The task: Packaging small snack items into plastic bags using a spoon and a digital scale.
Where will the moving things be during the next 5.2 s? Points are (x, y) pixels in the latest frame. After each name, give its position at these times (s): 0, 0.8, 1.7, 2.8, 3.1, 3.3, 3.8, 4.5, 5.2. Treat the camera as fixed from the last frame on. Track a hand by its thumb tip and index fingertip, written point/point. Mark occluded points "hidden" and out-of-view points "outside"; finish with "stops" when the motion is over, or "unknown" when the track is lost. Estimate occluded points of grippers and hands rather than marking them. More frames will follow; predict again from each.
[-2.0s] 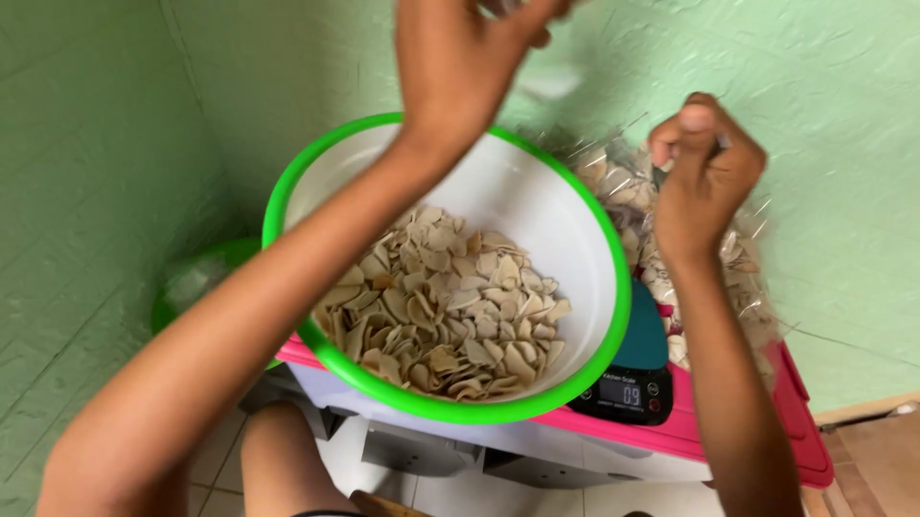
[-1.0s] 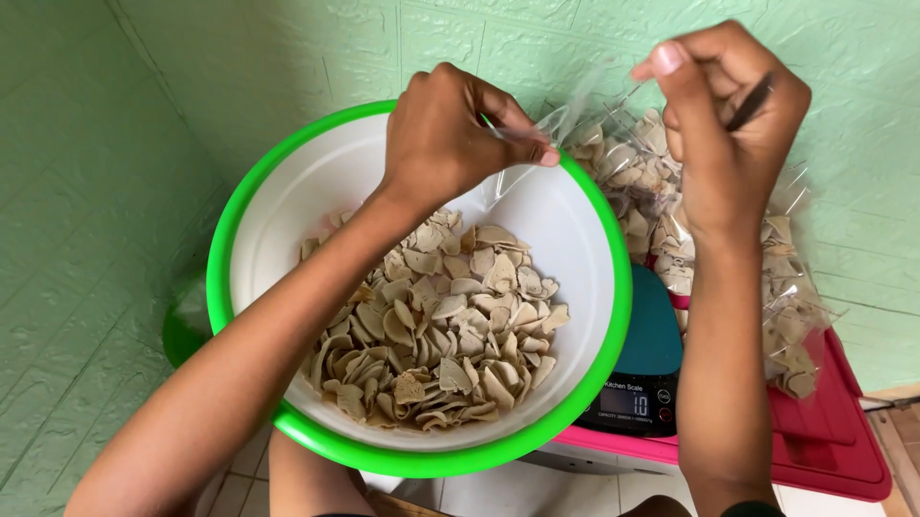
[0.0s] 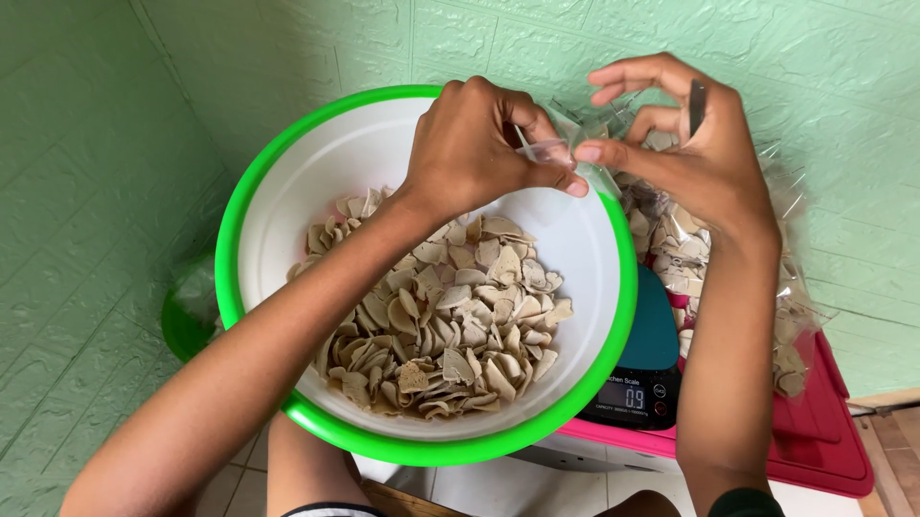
metal spoon: (690, 132) (653, 147) (679, 190) (582, 220) (579, 220) (564, 205) (543, 184) (434, 156) (501, 70)
small clear plastic bag: (563, 146) (523, 166) (611, 128) (498, 97) (501, 87) (464, 62) (415, 14) (394, 81) (348, 45)
left hand: (592, 182)/(562, 162) (547, 196)/(518, 180) (580, 113)/(590, 126) (420, 25)/outside (494, 75)/(514, 11) outside outside (267, 29)/(333, 46) (239, 2)/(287, 34)
right hand: (579, 154)/(590, 85) (573, 154)/(581, 103) (642, 250)/(622, 226) (564, 120)/(504, 57) (575, 110)/(520, 68) (568, 102)/(511, 76) (513, 86)/(546, 163) (434, 74)/(446, 140) (618, 47)/(554, 74)

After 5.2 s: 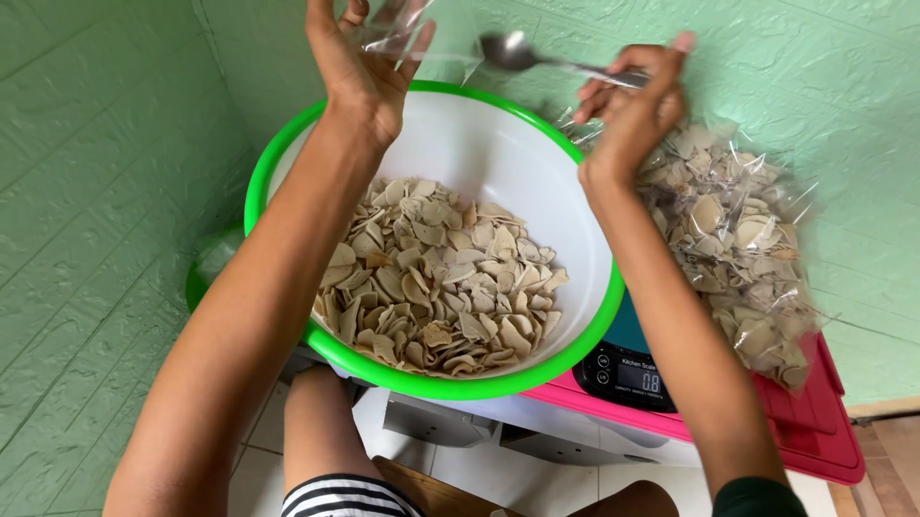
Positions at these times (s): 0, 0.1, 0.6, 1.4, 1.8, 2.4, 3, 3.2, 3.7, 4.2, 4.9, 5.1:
metal spoon: (563, 65) (598, 49) (518, 73) (542, 79) (492, 172) (474, 217) (546, 138) (585, 56) outside (505, 216) (513, 218) (577, 139)
small clear plastic bag: (420, 32) (427, 36) (463, 62) (389, 6) (394, 22) (400, 29) (427, 27) (430, 36) (419, 59) (419, 56) (422, 60) (427, 64)
left hand: outside/(364, 16) outside/(369, 24) (421, 2)/outside outside outside outside outside outside (355, 30)/(387, 24) (349, 29)/(382, 25) (360, 33)/(390, 31) (367, 34)/(398, 34)
right hand: (678, 50)/(611, 71) (720, 53)/(645, 71) (647, 39)/(555, 83) (628, 54)/(571, 81) (514, 168)/(496, 164) (496, 208)/(471, 220) (592, 124)/(557, 137) (648, 45)/(603, 58) (614, 13)/(561, 1) (542, 215)/(501, 216) (539, 207)/(512, 214) (620, 123)/(584, 140)

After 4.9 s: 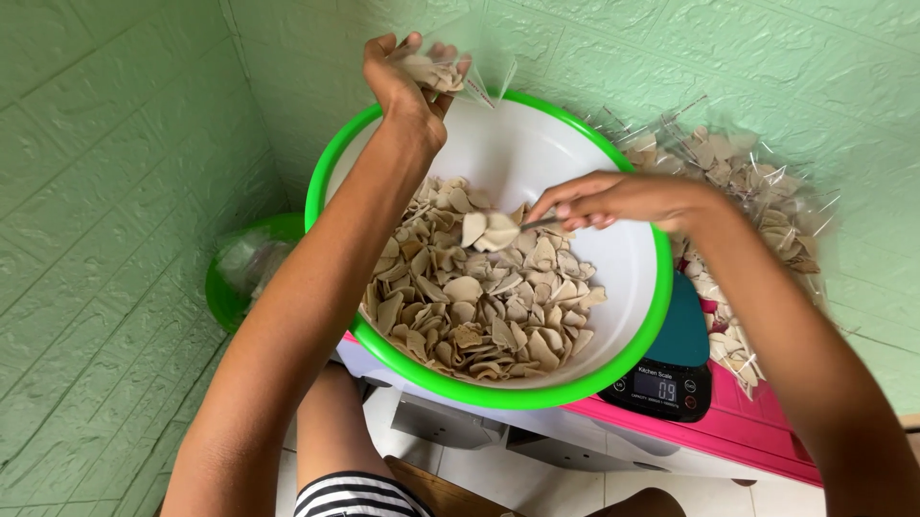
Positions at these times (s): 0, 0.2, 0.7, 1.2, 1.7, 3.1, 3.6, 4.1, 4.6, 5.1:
metal spoon: (535, 224) (601, 149) (551, 44) (512, 207) (493, 237) (550, 181) (497, 235) (560, 196) (545, 73) (608, 170)
small clear plastic bag: (448, 69) (453, 72) (461, 95) (434, 61) (456, 78) (471, 91) (472, 87) (472, 89) (486, 95) (468, 78)
left hand: (389, 42)/(418, 40) (396, 43)/(426, 44) (397, 53)/(416, 57) (369, 42)/(403, 42) (398, 47)/(420, 56) (414, 53)/(442, 64) (417, 48)/(448, 59) (414, 47)/(439, 63) (424, 50)/(447, 75) (403, 43)/(421, 73)
right hand: (561, 214)/(533, 220) (646, 134)/(607, 149) (610, 49)/(570, 34) (562, 211)/(525, 205) (517, 231)/(493, 239) (582, 178)/(558, 183) (520, 226)/(501, 240) (593, 179)/(571, 189) (610, 68)/(576, 73) (641, 156)/(626, 172)

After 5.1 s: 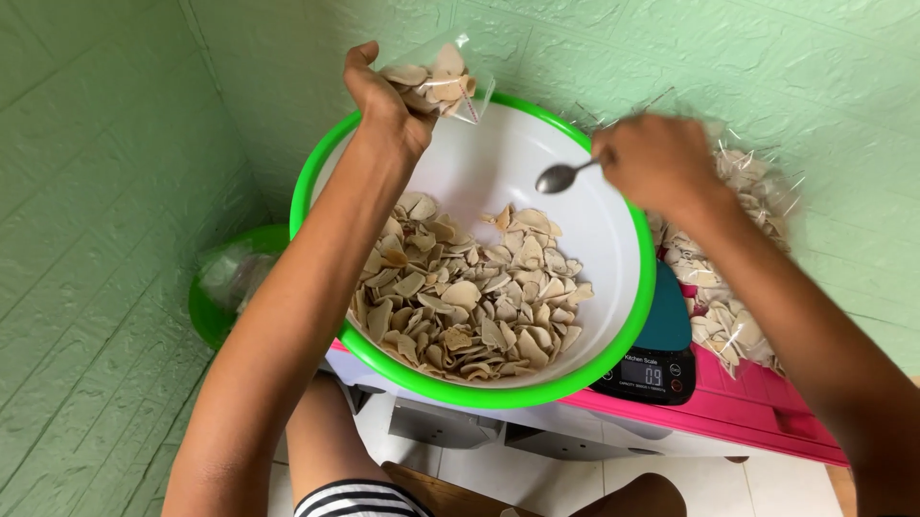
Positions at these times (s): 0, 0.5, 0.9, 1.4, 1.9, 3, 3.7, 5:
metal spoon: (582, 167) (522, 237) (546, 211) (588, 64) (565, 31) (647, 41) (653, 62) (750, 91)
small clear plastic bag: (440, 83) (440, 83) (441, 81) (450, 86) (447, 88) (546, 125) (541, 138) (668, 111)
left hand: (372, 52)/(392, 81) (376, 49)/(401, 75) (377, 53)/(399, 77) (384, 51)/(413, 70) (375, 53)/(402, 68) (540, 134)/(531, 85) (557, 144)/(551, 116) (541, 64)/outside
right hand: (613, 151)/(600, 167) (529, 225)/(524, 249) (554, 203)/(547, 221) (617, 42)/(588, 63) (634, 11)/(602, 47) (591, 55)/(616, 68) (565, 68)/(618, 85) (705, 100)/(708, 101)

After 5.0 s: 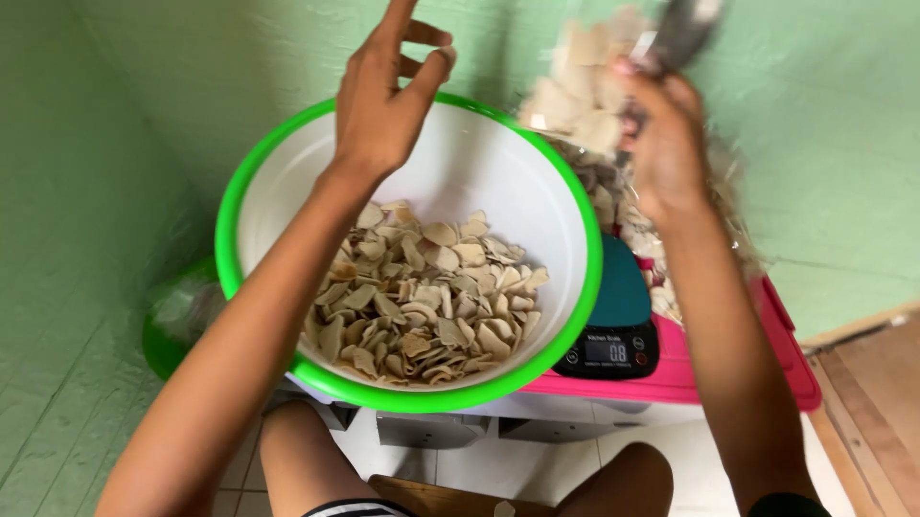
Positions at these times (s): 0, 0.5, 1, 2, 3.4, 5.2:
metal spoon: (661, 60) (678, 251) (682, 251) (682, 224) (684, 246) (603, 164)
small clear plastic bag: (584, 89) (635, 280) (617, 281) (617, 281) (645, 280) (591, 185)
white basin with green rim: (410, 253) (382, 250) (380, 264) (383, 272) stops
left hand: (445, 54)/outside (605, 317)/(564, 285) (569, 343)/(558, 304) (705, 422)/(692, 362) (635, 248)/(635, 247) unknown
right hand: (619, 74)/(625, 75) (658, 266)/(647, 263) (662, 269)/(662, 263) (704, 242)/(687, 216) (719, 251)/(691, 243) (605, 188)/(628, 146)

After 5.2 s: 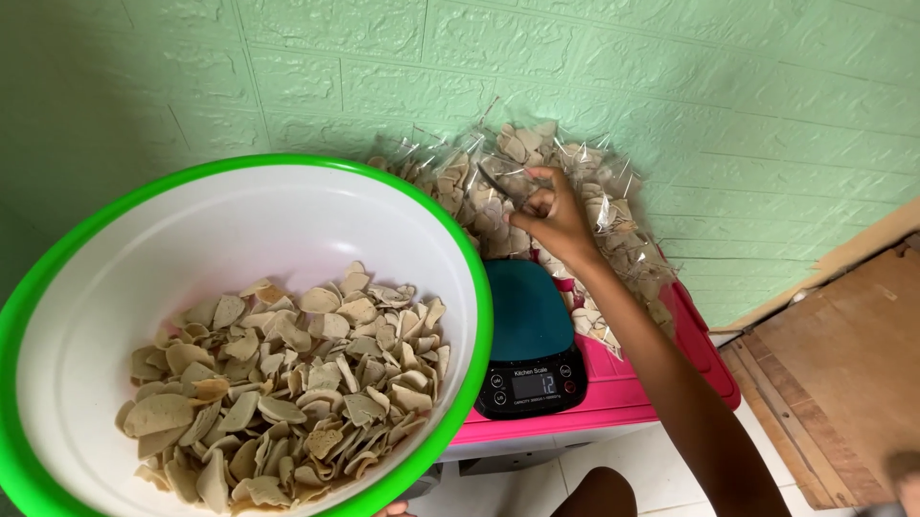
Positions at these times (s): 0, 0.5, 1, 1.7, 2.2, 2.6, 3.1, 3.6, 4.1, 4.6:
metal spoon: (506, 192) (557, 171) (309, 183) outside outside outside (114, 223) (452, 180) (486, 197) (446, 197)
small clear plastic bag: hidden hidden hidden hidden (145, 372) (127, 382) outside (363, 156) (322, 128) (290, 94)
right hand: (511, 217)/(527, 173) (529, 202)/(560, 163) (343, 201)/(313, 202) outside outside outside (162, 230)/(118, 220) (376, 179)/(375, 146) (424, 189)/(397, 195) (377, 200)/(340, 167)

